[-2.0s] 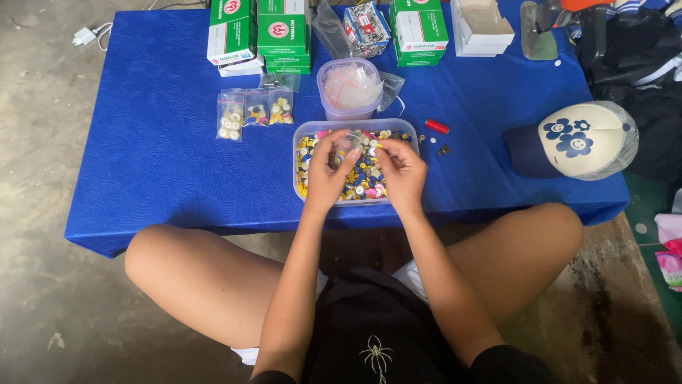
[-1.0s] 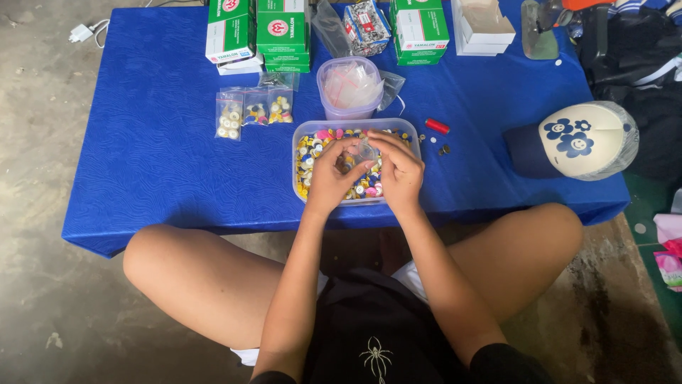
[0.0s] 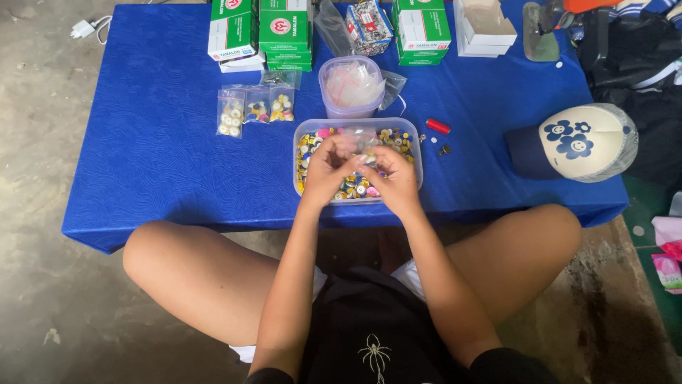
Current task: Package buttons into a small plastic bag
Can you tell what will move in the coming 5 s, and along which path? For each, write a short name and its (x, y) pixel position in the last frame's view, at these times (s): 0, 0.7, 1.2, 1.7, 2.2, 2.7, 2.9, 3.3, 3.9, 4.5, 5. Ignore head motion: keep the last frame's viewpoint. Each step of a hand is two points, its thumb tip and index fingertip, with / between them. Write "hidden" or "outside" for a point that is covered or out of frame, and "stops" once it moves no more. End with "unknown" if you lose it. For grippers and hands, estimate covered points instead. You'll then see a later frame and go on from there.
small clear zip bag of mixed buttons: (360, 147) (360, 141) (365, 143) (366, 153) (366, 148) (369, 155) (368, 158) (369, 160) (365, 160) (366, 147) (371, 142)
left hand: (364, 156)/(353, 143) (356, 147)/(355, 138) (366, 153)/(364, 148) (368, 154)/(368, 154) (359, 146)/(360, 167) (353, 147)/(355, 170) (354, 154)/(358, 172) (358, 155)/(359, 174) (351, 142)/(355, 162) (349, 144)/(356, 154) (363, 154)/(361, 151)
right hand: (359, 168)/(364, 150) (368, 162)/(366, 157) (370, 154)/(368, 150) (370, 163)/(367, 160) (369, 152)/(361, 157) (365, 158)/(372, 153) (366, 162)/(371, 157) (361, 163)/(367, 158) (367, 165)/(375, 159) (356, 168)/(355, 150) (361, 166)/(368, 137)

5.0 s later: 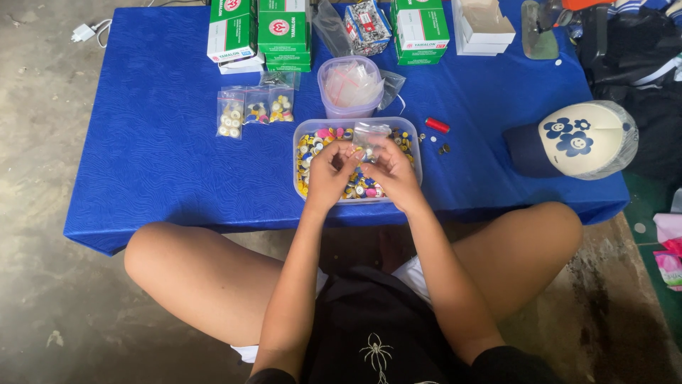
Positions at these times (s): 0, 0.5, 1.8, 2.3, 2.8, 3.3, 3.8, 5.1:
right hand: (360, 166)/(366, 138) (361, 165)/(369, 138) (350, 170)/(354, 151) (349, 171)/(353, 146) (351, 171)/(358, 145) (366, 154)/(363, 152) (369, 153)/(366, 165) (357, 163)/(361, 146)

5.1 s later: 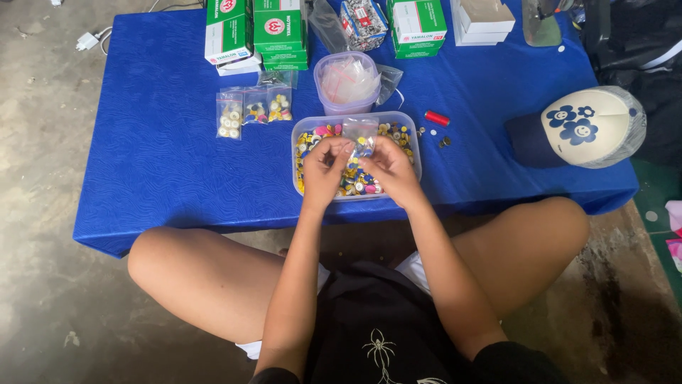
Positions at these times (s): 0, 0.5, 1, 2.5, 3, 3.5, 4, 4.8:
small clear zip bag of mixed buttons: (359, 140) (370, 137) (364, 141) (247, 114) (251, 112) (246, 119) stops
empty small clear zip bag: hidden hidden hidden hidden hidden hidden (347, 89) (367, 136)
left hand: (352, 145)/(354, 141) (363, 155)/(357, 151) (362, 149)/(362, 153) (257, 134)/(237, 120) (270, 136)/(256, 124) (305, 140)/(291, 128) (313, 142)/(296, 131) (334, 143)/(346, 137)
right hand: (357, 159)/(360, 142) (362, 157)/(370, 135) (366, 154)/(368, 156) (365, 156)/(361, 149) (364, 158)/(359, 151) (369, 99)/(360, 84) (364, 87)/(351, 84) (395, 130)/(388, 124)

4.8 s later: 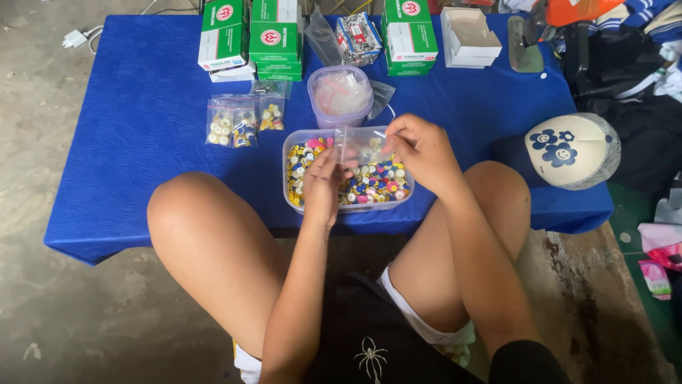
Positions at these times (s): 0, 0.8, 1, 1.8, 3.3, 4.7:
empty small clear zip bag: (365, 145) (359, 147) (359, 147) (351, 163) (361, 175) (359, 167)
left hand: (333, 150)/(344, 146) (364, 167)/(356, 168) (363, 163)/(356, 165) (342, 169)/(338, 166) (357, 183)/(353, 176) (368, 171)/(359, 147)
right hand: (393, 140)/(387, 134) (357, 158)/(363, 158) (367, 157)/(366, 157) (358, 185)/(346, 151) (361, 191)/(351, 155) (373, 166)/(373, 160)

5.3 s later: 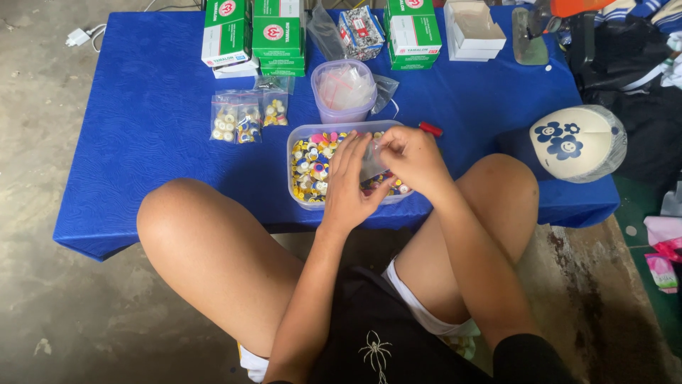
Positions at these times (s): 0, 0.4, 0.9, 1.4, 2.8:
empty small clear zip bag: (373, 161) (364, 167) (363, 166) (354, 168) (370, 155)
left hand: (394, 177)/(371, 136) (387, 176)/(364, 144) (386, 176)/(364, 142) (370, 167)/(365, 157) (346, 151)/(356, 161)
right hand: (384, 155)/(378, 149) (375, 159)/(371, 148) (367, 162)/(369, 161) (357, 174)/(360, 172) (381, 139)/(384, 151)

